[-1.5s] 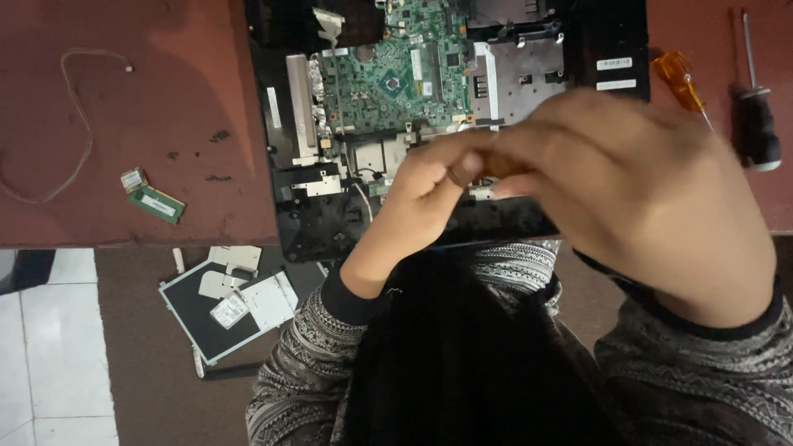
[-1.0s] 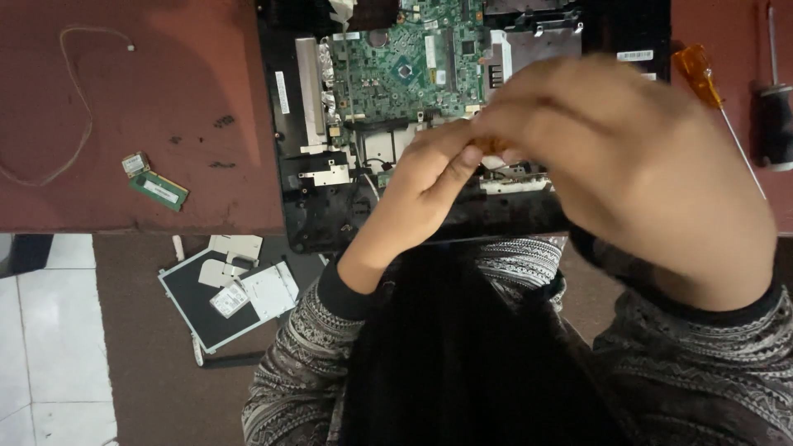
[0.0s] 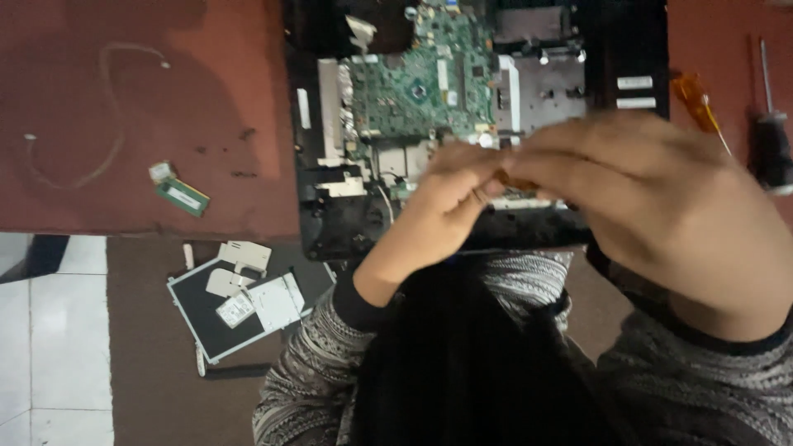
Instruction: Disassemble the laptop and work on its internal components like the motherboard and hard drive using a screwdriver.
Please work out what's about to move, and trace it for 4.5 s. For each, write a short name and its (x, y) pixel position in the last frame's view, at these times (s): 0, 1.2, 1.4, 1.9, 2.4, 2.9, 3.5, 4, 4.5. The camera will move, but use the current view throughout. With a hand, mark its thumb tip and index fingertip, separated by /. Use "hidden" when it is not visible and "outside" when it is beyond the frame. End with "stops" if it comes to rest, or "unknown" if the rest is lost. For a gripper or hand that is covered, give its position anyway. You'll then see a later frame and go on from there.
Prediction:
long orange-handled screwdriver: (511, 180) (259, 130) (267, 128) (464, 173) (531, 182) (577, 142) (565, 133) (499, 113) (485, 127)
left hand: (497, 187)/(506, 184) (299, 235)/(298, 219) (291, 235)/(293, 222) (299, 207)/(289, 194) (328, 218)/(329, 210) (368, 223)/(391, 226) (400, 225)/(382, 192) (396, 230)/(378, 209) (397, 231)/(378, 208)
right hand: (572, 179)/(521, 158) (281, 137)/(278, 113) (295, 132)/(295, 99) (526, 168)/(527, 137) (643, 175)/(632, 143) (489, 165)/(481, 169) (448, 183)/(442, 188) (413, 172)/(416, 175) (409, 178)/(411, 181)

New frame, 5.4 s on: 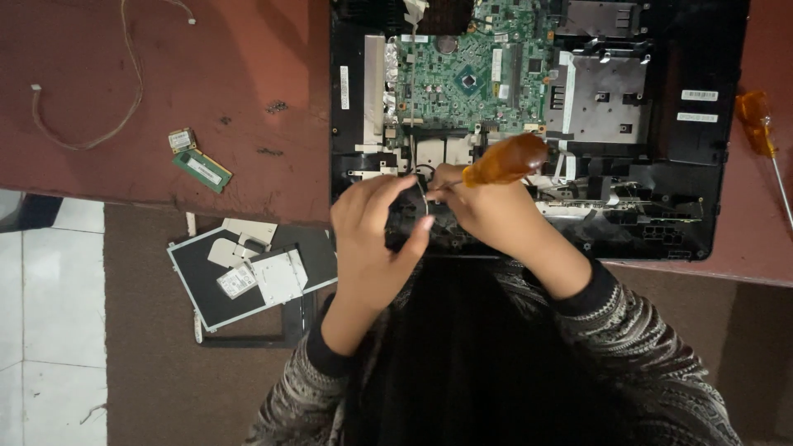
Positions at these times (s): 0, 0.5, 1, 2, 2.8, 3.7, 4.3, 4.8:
long orange-handled screwdriver: (483, 171) (468, 191) (462, 195) (455, 174) (455, 193) (475, 177) (488, 167) (472, 244)
left hand: (428, 213)/(410, 170) (443, 189)/(449, 198) (442, 190)/(454, 180) (430, 182)/(445, 190) (426, 184)/(438, 195) (432, 204)/(435, 168) (461, 164)/(500, 163) (469, 208)/(462, 227)
right hand: (445, 189)/(442, 196) (451, 195)/(443, 193) (443, 194)/(433, 184) (555, 179)/(528, 124) (461, 207)/(447, 124) (408, 203)/(453, 167) (457, 198)/(549, 158) (552, 240)/(470, 221)

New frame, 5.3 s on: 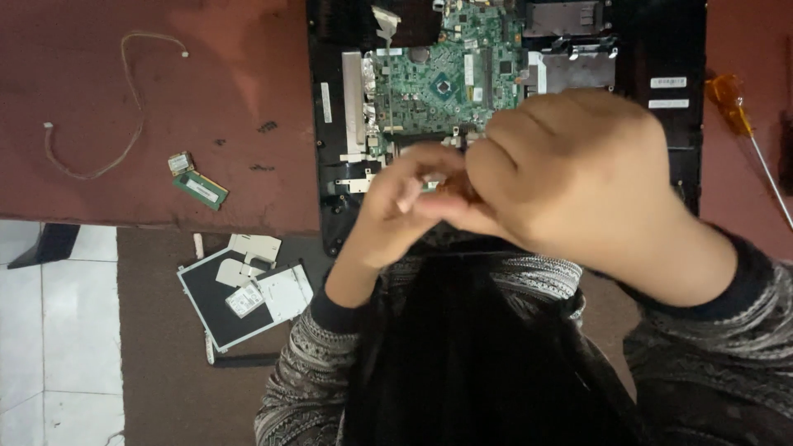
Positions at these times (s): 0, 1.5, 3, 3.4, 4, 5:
long orange-handled screwdriver: (458, 186) hidden (437, 183) (424, 193) (444, 194) (404, 116)
left hand: (417, 183)/(466, 163) (444, 288)/(445, 277) unknown
right hand: (413, 209)/(521, 186) (403, 218)/(430, 157) (416, 217)/(454, 159) (430, 233)/(432, 174) (455, 218)/(441, 141) (460, 121)/(436, 111)

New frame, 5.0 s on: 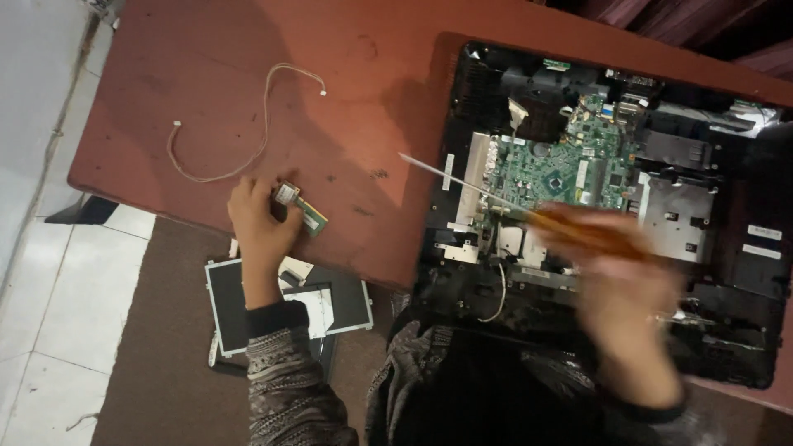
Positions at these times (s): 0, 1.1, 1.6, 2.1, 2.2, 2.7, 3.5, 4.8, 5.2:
long orange-handled screwdriver: (545, 221) (452, 225) (429, 222) (424, 217) (425, 216) (419, 235) (398, 258) outside outside
small wireless card with white label: (286, 193) (286, 190) (285, 191) (284, 191) (285, 191) (284, 191) (286, 192) (572, 160) (624, 169)
left hand: (294, 208)/(286, 180) (291, 187)/(284, 175) (299, 194)/(287, 176) (302, 194)/(285, 178) (302, 196)/(284, 177) (304, 197)/(286, 175) (302, 200)/(290, 175) (571, 172)/(555, 155) (609, 161)/(620, 157)
right hand: (605, 242)/(581, 226) (485, 239)/(470, 220) (448, 238)/(439, 212) (445, 235)/(437, 210) (442, 238)/(434, 209) (441, 253)/(430, 228) (406, 289)/(400, 256) outside outside

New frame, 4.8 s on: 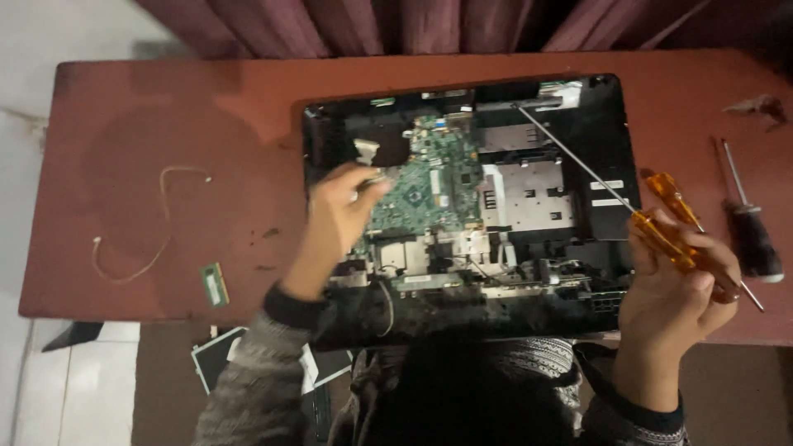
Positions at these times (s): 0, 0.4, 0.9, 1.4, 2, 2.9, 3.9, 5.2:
long orange-handled screwdriver: (644, 223) (658, 203) (641, 190) (610, 188) (618, 186) (605, 183) (601, 183) (601, 190)
small wireless card with white label: (375, 178) (456, 168) (451, 154) (447, 143) stops
left hand: (388, 186)/(377, 175) (449, 163)/(460, 157) (447, 147)/(449, 139) (448, 140)/(440, 135) (445, 153)/(444, 139) (448, 162)/(443, 131) (428, 157)/(425, 154) (443, 143)/(443, 141)
right hand: (698, 272)/(687, 236) (715, 244)/(699, 220) (689, 221)/(676, 199) (660, 214)/(648, 197) (668, 217)/(650, 194) (651, 210)/(641, 191) (644, 203)/(635, 187) (652, 214)/(637, 196)

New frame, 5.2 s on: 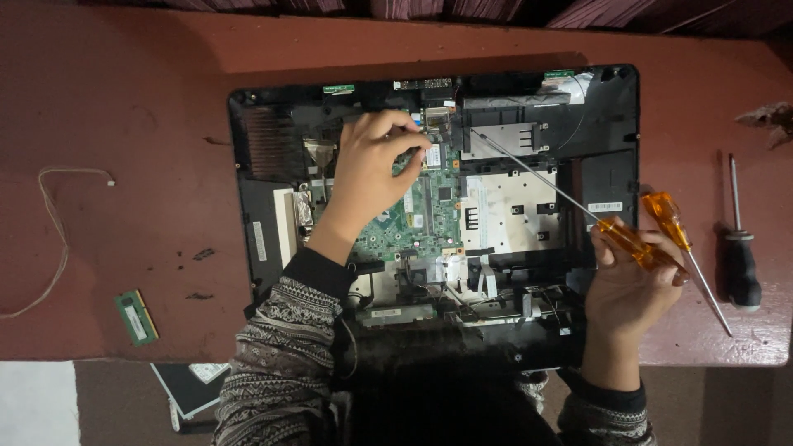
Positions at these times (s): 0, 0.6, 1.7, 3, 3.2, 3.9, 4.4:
long orange-handled screwdriver: (607, 227) (602, 225) (576, 227) (575, 232) stops
left hand: (423, 151)/(424, 150) (421, 154)/(420, 143) (436, 169)/(442, 153) (434, 165)/(425, 172) (432, 164)/(424, 172) (433, 169)/(428, 177) (432, 171)/(427, 178)
right hand: (664, 269)/(648, 240) (661, 267)/(647, 236) (647, 260)/(609, 231) (642, 268)/(617, 239) stops

